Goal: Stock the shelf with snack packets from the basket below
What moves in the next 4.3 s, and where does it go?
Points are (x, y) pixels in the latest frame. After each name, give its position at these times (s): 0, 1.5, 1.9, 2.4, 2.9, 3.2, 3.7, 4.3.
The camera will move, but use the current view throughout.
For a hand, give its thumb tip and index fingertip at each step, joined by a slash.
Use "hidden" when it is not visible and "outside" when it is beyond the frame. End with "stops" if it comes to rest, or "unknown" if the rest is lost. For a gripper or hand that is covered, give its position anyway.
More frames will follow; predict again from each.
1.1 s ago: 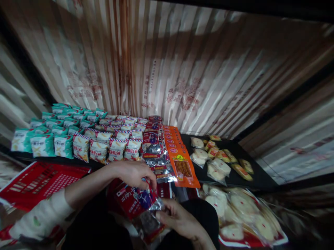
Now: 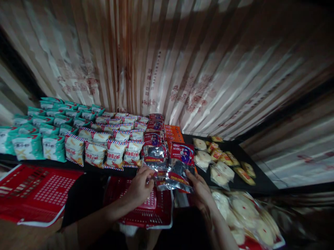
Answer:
red and silver foil snack packet: (180, 165) (168, 144) (159, 136) (155, 132) (157, 131) (164, 128) (177, 126) (169, 121)
left hand: (150, 181)/(156, 175) (148, 170)/(153, 164) (147, 169)/(154, 164) (148, 170)/(154, 164) (149, 169)/(156, 164) (149, 167)/(156, 163) (152, 168)/(158, 163) (154, 163)/(156, 152)
right hand: (184, 170)/(185, 171) (172, 147)/(172, 147) (163, 140)/(163, 138) (159, 137)/(160, 128) (162, 136)/(161, 131) (170, 131)/(169, 127) (184, 130)/(182, 126) (176, 123)/(174, 120)

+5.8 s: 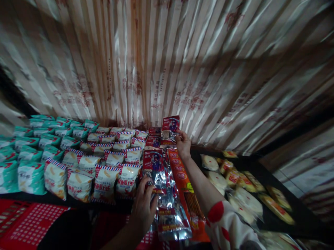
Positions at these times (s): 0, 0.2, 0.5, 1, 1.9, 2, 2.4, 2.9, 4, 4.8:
red and silver foil snack packet: (170, 131) (168, 130) (162, 138) (158, 145) (156, 146) stops
left hand: (153, 195)/(156, 188) (153, 195)/(156, 188) (153, 195)/(156, 188) (152, 194)/(155, 184) (154, 191)/(155, 179) (154, 191)/(155, 178) (154, 192)/(153, 176) (153, 190)/(152, 176) (151, 191)/(150, 175) outside
right hand: (177, 135)/(176, 131) (174, 136)/(173, 132) (170, 141)/(169, 139) (168, 152)/(166, 149) (167, 157)/(168, 152) (167, 158)/(168, 151) (166, 158)/(166, 153) (163, 160)/(161, 160) (160, 155)/(158, 150) (200, 192)/(193, 186)

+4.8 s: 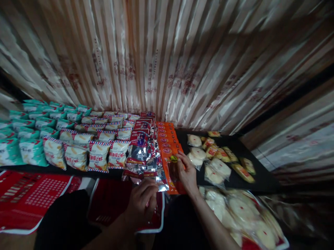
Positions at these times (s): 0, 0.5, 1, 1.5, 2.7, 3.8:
round white rice cracker packet with red label: (197, 157) (197, 157) (195, 156) (200, 153) (186, 189) (180, 162)
left hand: (153, 193)/(161, 193) (181, 222)/(187, 220) (191, 235)/(197, 235) (195, 241)/(201, 240) (189, 196)/(183, 187) (186, 165)/(182, 165)
right hand: (179, 159)/(175, 155) (195, 159)/(191, 154) (200, 162)/(196, 155) (207, 156)/(203, 154) (198, 184)/(190, 173) (194, 162)/(188, 159)

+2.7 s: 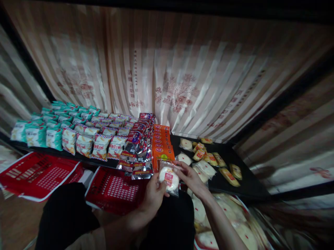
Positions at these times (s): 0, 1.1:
round white rice cracker packet with red label: (169, 178) (169, 159)
left hand: (167, 181)/(165, 176) (170, 159)/(168, 159)
right hand: (174, 169)/(171, 164) (180, 159)/(176, 158)

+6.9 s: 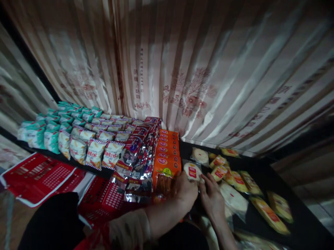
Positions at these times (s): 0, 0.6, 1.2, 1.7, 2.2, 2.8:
stack of red and silver foil snack packets: (134, 170) (139, 168) (140, 170) (141, 172) stops
right hand: (201, 181)/(200, 176) (164, 170)/(163, 163) (144, 148)/(145, 147) (140, 144)/(143, 144) (138, 141)/(143, 143) (141, 141)/(144, 142)

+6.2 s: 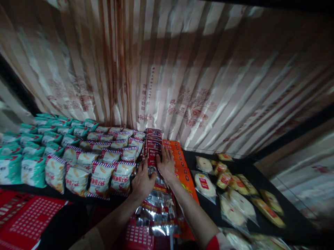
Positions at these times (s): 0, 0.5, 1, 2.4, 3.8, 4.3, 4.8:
stack of red and silver foil snack packets: (158, 196) (156, 198) (157, 199) (153, 193) (155, 192) (154, 186) (157, 195)
left hand: (153, 172)/(146, 159) (152, 172)/(148, 159) (152, 168)/(146, 157) (143, 216)/(132, 194) (148, 214)/(142, 193) (149, 196)/(142, 179) (150, 196)/(147, 179)
right hand: (157, 154)/(160, 146) (150, 147)/(149, 142) (150, 147)/(149, 143) (149, 147)/(150, 143) (176, 216)/(176, 198) (162, 206)/(166, 188) (140, 169)/(141, 160)

